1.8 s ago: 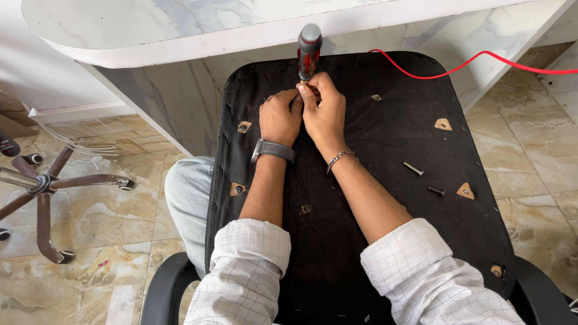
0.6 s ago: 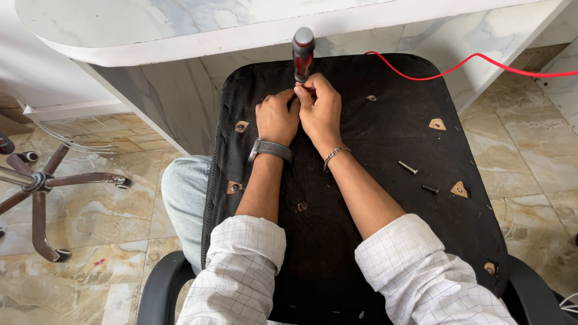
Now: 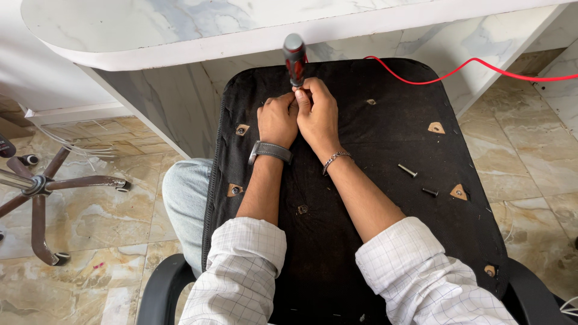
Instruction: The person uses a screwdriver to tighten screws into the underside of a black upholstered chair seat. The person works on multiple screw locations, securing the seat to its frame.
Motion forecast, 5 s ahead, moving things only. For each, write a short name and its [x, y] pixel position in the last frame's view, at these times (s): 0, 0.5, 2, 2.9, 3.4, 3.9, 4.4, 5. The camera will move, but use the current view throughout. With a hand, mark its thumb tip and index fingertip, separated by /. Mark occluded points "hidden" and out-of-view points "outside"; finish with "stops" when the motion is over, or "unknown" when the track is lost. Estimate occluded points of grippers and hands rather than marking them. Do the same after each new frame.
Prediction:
red and black screwdriver: [295, 67] [308, 63] [301, 74] [301, 70] [290, 69] [289, 75] [293, 74] [294, 76]
left hand: [242, 82]/[244, 74] [255, 74]/[247, 62] [243, 87]/[244, 78] [246, 78]/[245, 63] [249, 77]/[251, 63] [253, 78]/[252, 68] [244, 85]/[244, 71] [240, 88]/[236, 73]
right hand: [330, 62]/[334, 48] [331, 59]/[335, 44] [331, 65]/[333, 49] [327, 62]/[328, 51] [341, 71]/[340, 52] [333, 67]/[332, 51] [338, 66]/[342, 51] [338, 64]/[337, 47]

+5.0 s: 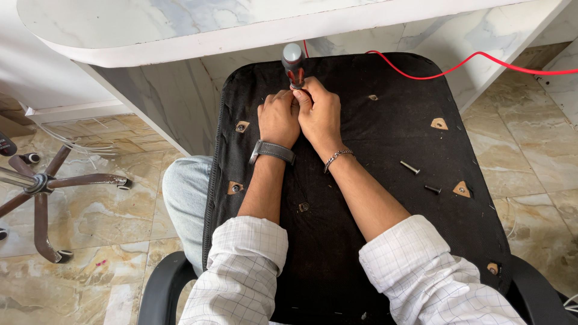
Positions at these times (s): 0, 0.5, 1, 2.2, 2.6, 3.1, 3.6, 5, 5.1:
red and black screwdriver: [294, 71] [307, 68] [326, 66] [332, 57] [329, 61] [326, 61] [314, 61] [315, 65] [319, 64]
left hand: [239, 83]/[235, 68] [240, 81]/[239, 69] [241, 78]/[250, 74] [257, 67]/[249, 63] [238, 76]/[244, 71] [238, 84]/[251, 79] [238, 78]/[244, 73] [239, 90]/[249, 73] [248, 81]/[257, 72]
right hand: [339, 59]/[338, 42] [339, 59]/[344, 44] [342, 55]/[344, 38] [332, 56]/[343, 50] [348, 50]/[360, 43] [334, 55]/[341, 46] [332, 56]/[334, 45] [335, 55]/[335, 46] [330, 55]/[335, 48]

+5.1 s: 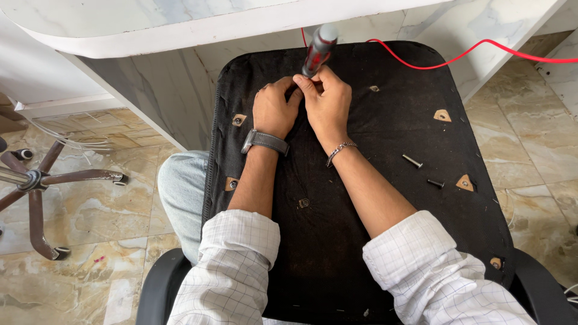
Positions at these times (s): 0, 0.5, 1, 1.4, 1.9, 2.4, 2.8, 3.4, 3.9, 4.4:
red and black screwdriver: [317, 57] [307, 49] [309, 50] [318, 61] [321, 63] [298, 64] [300, 68] [294, 49] [309, 50] [317, 51]
left hand: [244, 74]/[254, 66] [249, 66]/[250, 56] [251, 60]/[245, 49] [245, 75]/[250, 67] [241, 82]/[249, 75] [234, 76]/[230, 64] [236, 80]/[237, 68] [237, 75]/[239, 62] [241, 82]/[247, 68] [238, 74]/[249, 61]
right hand: [328, 47]/[333, 40] [334, 47]/[332, 36] [334, 46]/[332, 30] [323, 47]/[328, 40] [335, 48]/[340, 39] [324, 53]/[329, 41] [330, 50]/[330, 40] [337, 46]/[332, 31] [348, 47]/[345, 34] [334, 50]/[331, 36]

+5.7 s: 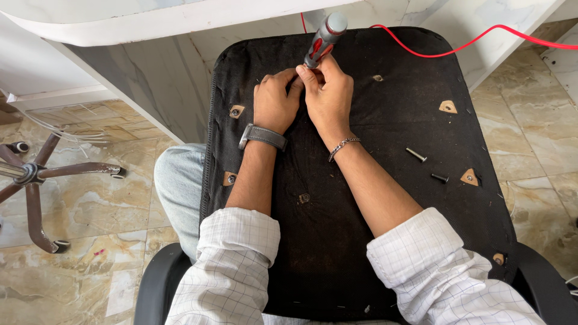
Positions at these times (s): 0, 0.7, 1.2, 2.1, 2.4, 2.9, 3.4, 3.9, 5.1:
left hand: [238, 72]/[248, 55] [234, 65]/[224, 54] [244, 65]/[246, 62] [235, 67]/[237, 59] [239, 67]/[245, 55] [238, 77]/[246, 64] [230, 70]/[234, 51] [234, 83]/[242, 59] [245, 54]/[244, 40]
right hand: [343, 32]/[342, 21] [344, 31]/[347, 18] [343, 34]/[341, 24] [341, 34]/[349, 23] [338, 35]/[340, 24] [343, 34]/[347, 20] [337, 39]/[346, 28] [345, 33]/[348, 22] [331, 36]/[343, 26]

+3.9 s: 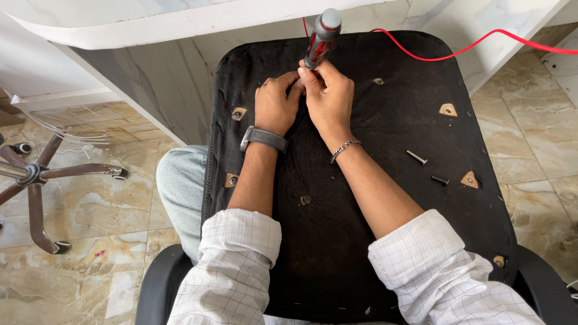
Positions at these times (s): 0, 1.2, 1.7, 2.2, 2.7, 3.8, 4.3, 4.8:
red and black screwdriver: [320, 46] [330, 49] [323, 54] [330, 53] [318, 55] [319, 50] [315, 48] [308, 47]
left hand: [234, 86]/[243, 62] [245, 57]/[245, 43] [242, 65]/[242, 57] [245, 62]/[247, 52] [241, 69]/[253, 65] [236, 77]/[245, 69] [239, 84]/[250, 71] [227, 85]/[233, 67]
right hand: [345, 37]/[348, 26] [330, 40]/[343, 31] [330, 42]/[336, 32] [335, 40]/[345, 30] [324, 42]/[332, 33] [333, 39]/[333, 29] [342, 41]/[347, 32] [349, 34]/[347, 18]

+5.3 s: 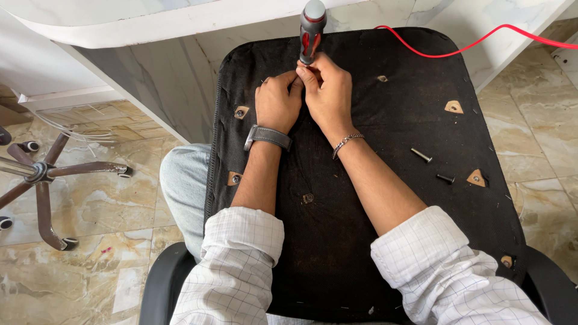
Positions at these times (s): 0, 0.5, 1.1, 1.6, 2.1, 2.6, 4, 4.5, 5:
red and black screwdriver: [310, 41] [307, 38] [298, 38] [307, 43] [304, 39] [305, 37] [300, 40] [307, 38] [313, 39]
left hand: [230, 85]/[236, 70] [235, 86]/[242, 71] [237, 87]/[247, 71] [236, 73]/[236, 65] [238, 91]/[246, 79] [236, 84]/[241, 68] [228, 84]/[233, 66] [243, 79]/[252, 61] [237, 95]/[245, 79]
right hand: [347, 31]/[342, 19] [341, 27]/[345, 19] [342, 29]/[339, 12] [339, 29]/[341, 15] [342, 31]/[344, 15] [356, 33]/[359, 10] [351, 35]/[344, 13] [350, 29]/[354, 15] [354, 25]/[351, 9]

